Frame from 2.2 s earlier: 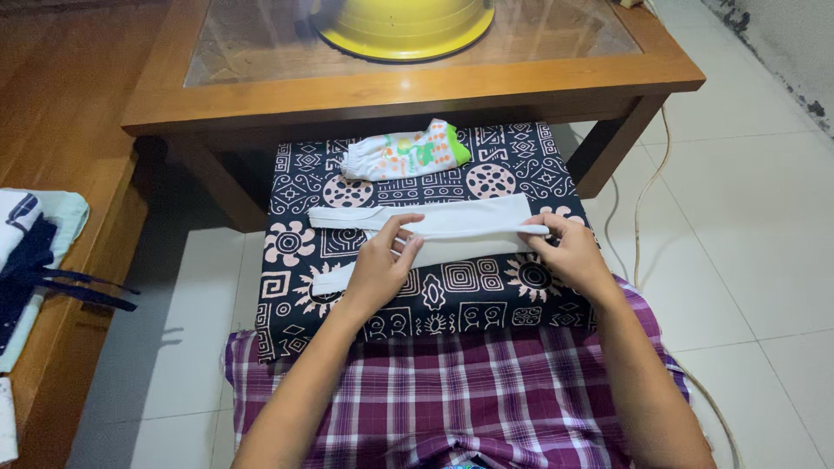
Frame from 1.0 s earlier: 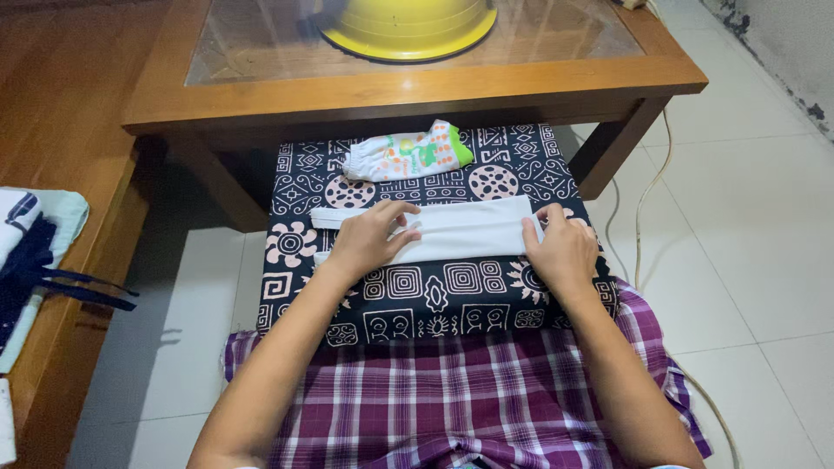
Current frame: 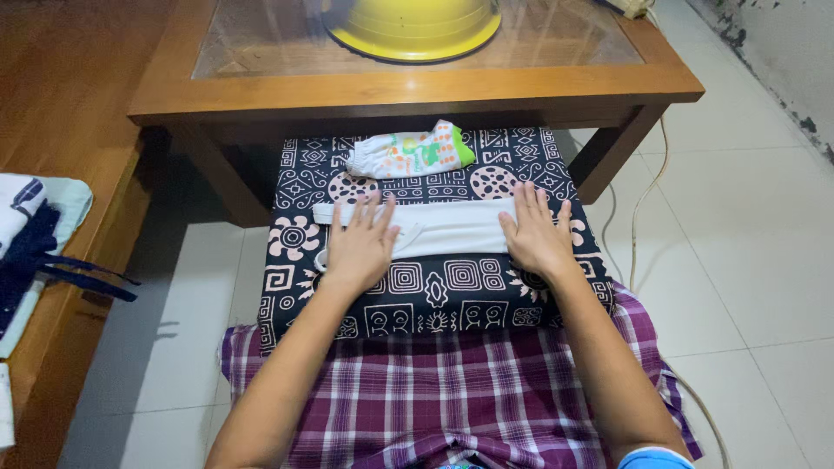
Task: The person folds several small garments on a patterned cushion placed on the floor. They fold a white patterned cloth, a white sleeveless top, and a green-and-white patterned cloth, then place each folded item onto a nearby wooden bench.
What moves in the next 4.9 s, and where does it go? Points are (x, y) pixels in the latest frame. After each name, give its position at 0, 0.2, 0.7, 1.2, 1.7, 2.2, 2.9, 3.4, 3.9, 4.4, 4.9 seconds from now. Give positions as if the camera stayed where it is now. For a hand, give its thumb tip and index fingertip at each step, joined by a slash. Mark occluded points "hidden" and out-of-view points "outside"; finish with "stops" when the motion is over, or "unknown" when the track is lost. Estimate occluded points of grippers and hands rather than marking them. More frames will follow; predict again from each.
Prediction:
white sleeveless top: (430, 229) (431, 229) (433, 232) (440, 234) (433, 229) (439, 231) (437, 229) (440, 228) (439, 229) (512, 227) (477, 234)
left hand: (394, 228)/(391, 194) (385, 219)/(373, 186) (406, 238)/(405, 204) (426, 235)/(421, 199) (404, 232)/(401, 198) (438, 241)/(436, 207) (426, 240)/(430, 207) (426, 240)/(430, 207) (429, 239)/(431, 208) (458, 247)/(459, 216) (451, 218)/(453, 197)
right hand: (503, 214)/(520, 184) (490, 213)/(503, 179) (463, 228)/(469, 194) (470, 218)/(479, 186) (486, 220)/(493, 188) (449, 227)/(453, 193) (502, 213)/(515, 183) (504, 221)/(526, 208) (513, 204)/(530, 185) (595, 203)/(602, 185) (504, 194)/(504, 167)

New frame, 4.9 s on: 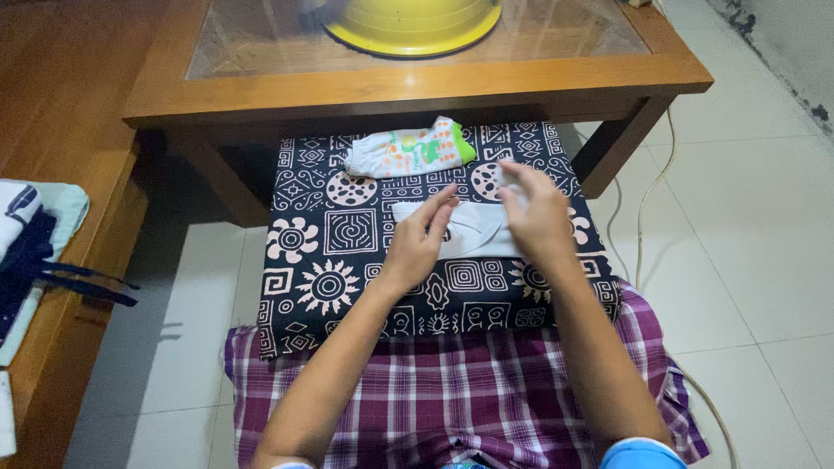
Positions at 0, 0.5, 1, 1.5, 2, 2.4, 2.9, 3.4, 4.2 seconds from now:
white sleeveless top: (477, 229) (458, 220) (444, 227) (444, 229) (449, 226) (440, 226) (447, 221) (440, 227) (446, 228)
left hand: (450, 213)/(452, 191) (440, 215)/(428, 173) (408, 228)/(412, 200) (432, 230)/(425, 196) (434, 225)/(424, 189) (411, 231)/(403, 196) (449, 235)/(445, 201) (399, 231)/(386, 199) (414, 232)/(400, 197)
right hand: (504, 188)/(505, 160) (484, 195)/(482, 180) (473, 220)/(476, 195) (454, 230)/(460, 196) (471, 218)/(480, 183) (468, 223)/(478, 191) (457, 231)/(458, 199) (482, 225)/(495, 194) (488, 219)/(521, 199)

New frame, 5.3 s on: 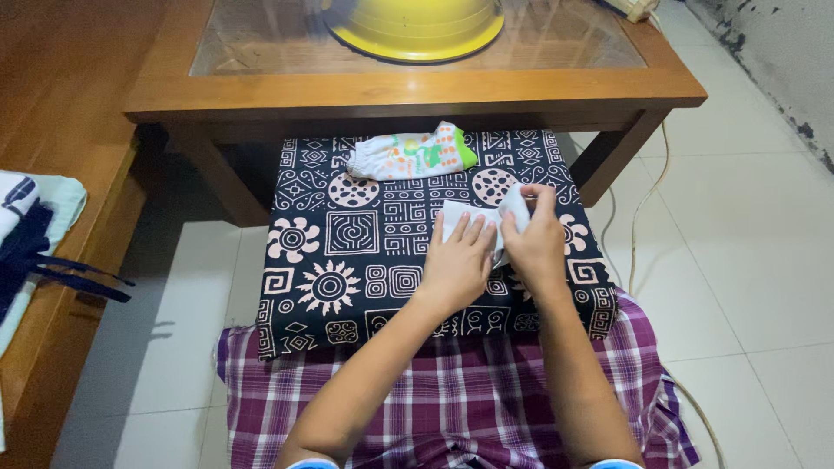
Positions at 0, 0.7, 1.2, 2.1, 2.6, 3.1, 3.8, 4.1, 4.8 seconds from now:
white sleeveless top: (493, 221) (465, 226) (468, 232) (456, 227) (464, 226) (463, 234) (462, 228) (484, 183) (468, 233)
left hand: (489, 252)/(489, 217) (457, 226)/(437, 187) (458, 252)/(462, 232) (444, 258)/(439, 232) (465, 225)/(460, 192) (446, 234)/(434, 200) (445, 233)/(432, 199) (438, 224)/(423, 189) (444, 228)/(440, 197)
right hand: (507, 211)/(528, 188) (481, 228)/(480, 205) (473, 225)/(460, 202) (451, 232)/(474, 191) (468, 225)/(473, 189) (478, 238)/(507, 218) (464, 225)/(466, 197) (493, 198)/(484, 160) (498, 227)/(508, 197)

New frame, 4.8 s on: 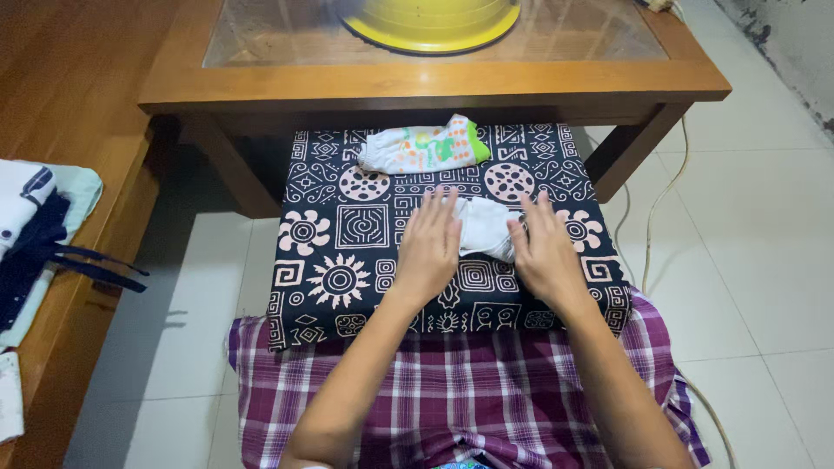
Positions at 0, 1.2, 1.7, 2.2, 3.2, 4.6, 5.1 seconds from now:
white sleeveless top: (480, 227) (471, 218) (466, 218) (491, 221) (461, 223) (467, 222) (475, 212)
left hand: (455, 221)/(451, 190) (462, 219)/(445, 196) (456, 215)/(440, 182) (492, 202)/(485, 196) (447, 223)/(447, 203) (450, 223)/(425, 189) (461, 222)/(453, 185)
right hand: (510, 221)/(520, 190) (478, 226)/(500, 192) (481, 213)/(490, 181) (520, 205)/(521, 201) (474, 227)/(479, 190) (503, 212)/(514, 198) (487, 205)/(503, 197)

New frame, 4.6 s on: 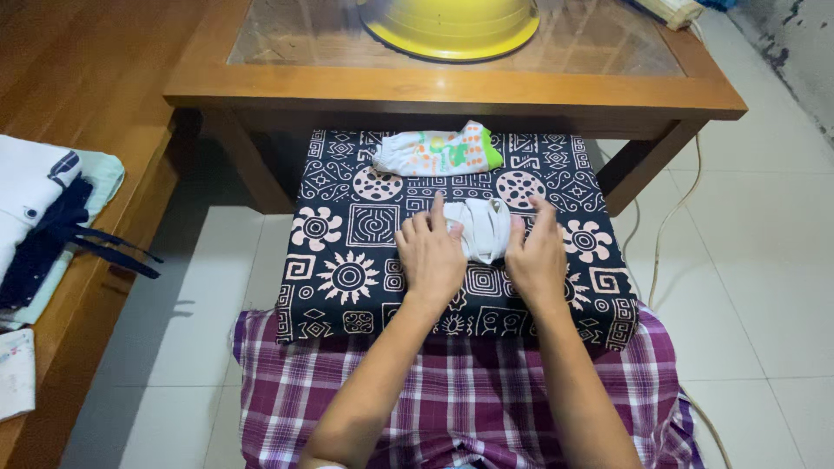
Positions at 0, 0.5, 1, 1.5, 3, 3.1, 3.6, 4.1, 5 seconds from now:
white sleeveless top: (477, 229) (486, 219) (427, 213) (189, 249) outside outside outside outside hidden
left hand: (461, 228)/(439, 193) (472, 228)/(466, 191) (409, 215)/(413, 199) (152, 277)/(137, 265) outside outside (120, 279)/(59, 261) (333, 184)/(301, 152) (418, 158)/(398, 129)
right hand: (514, 221)/(526, 208) (499, 213)/(515, 207) (445, 206)/(441, 199) (173, 246)/(180, 228) outside outside (126, 281)/(121, 237) (341, 182)/(352, 147) (450, 149)/(470, 128)

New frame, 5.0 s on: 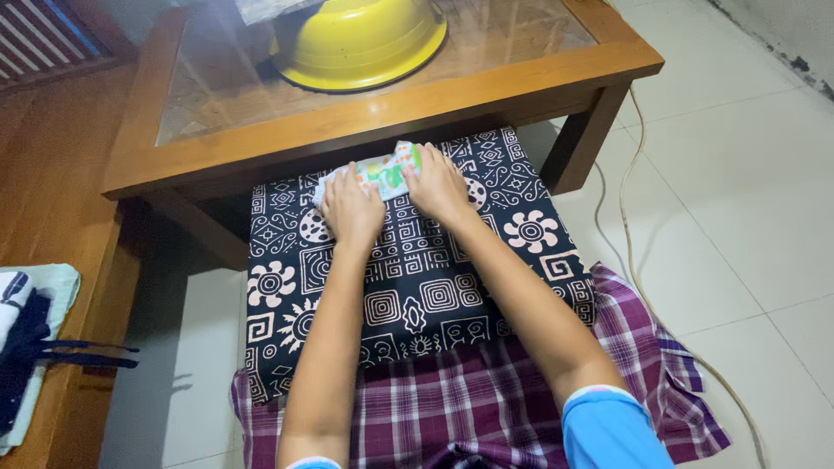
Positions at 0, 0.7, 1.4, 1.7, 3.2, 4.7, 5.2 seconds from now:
green-and-white patterned baby shorts: (383, 177) (416, 160) (430, 243) (427, 257) (413, 230) (409, 241) (411, 232)
left hand: (377, 187)/(351, 164) (372, 169)/(371, 164) (383, 291)/(390, 285) (375, 310)/(385, 306) (384, 282)/(377, 257) (380, 268)/(359, 238) (403, 263)/(383, 230)
right hand: (406, 170)/(421, 145) (461, 151)/(468, 142) (494, 262)/(487, 251) (485, 293)/(486, 281) (450, 222)/(449, 203) (450, 255)/(465, 215) (421, 258)/(428, 220)

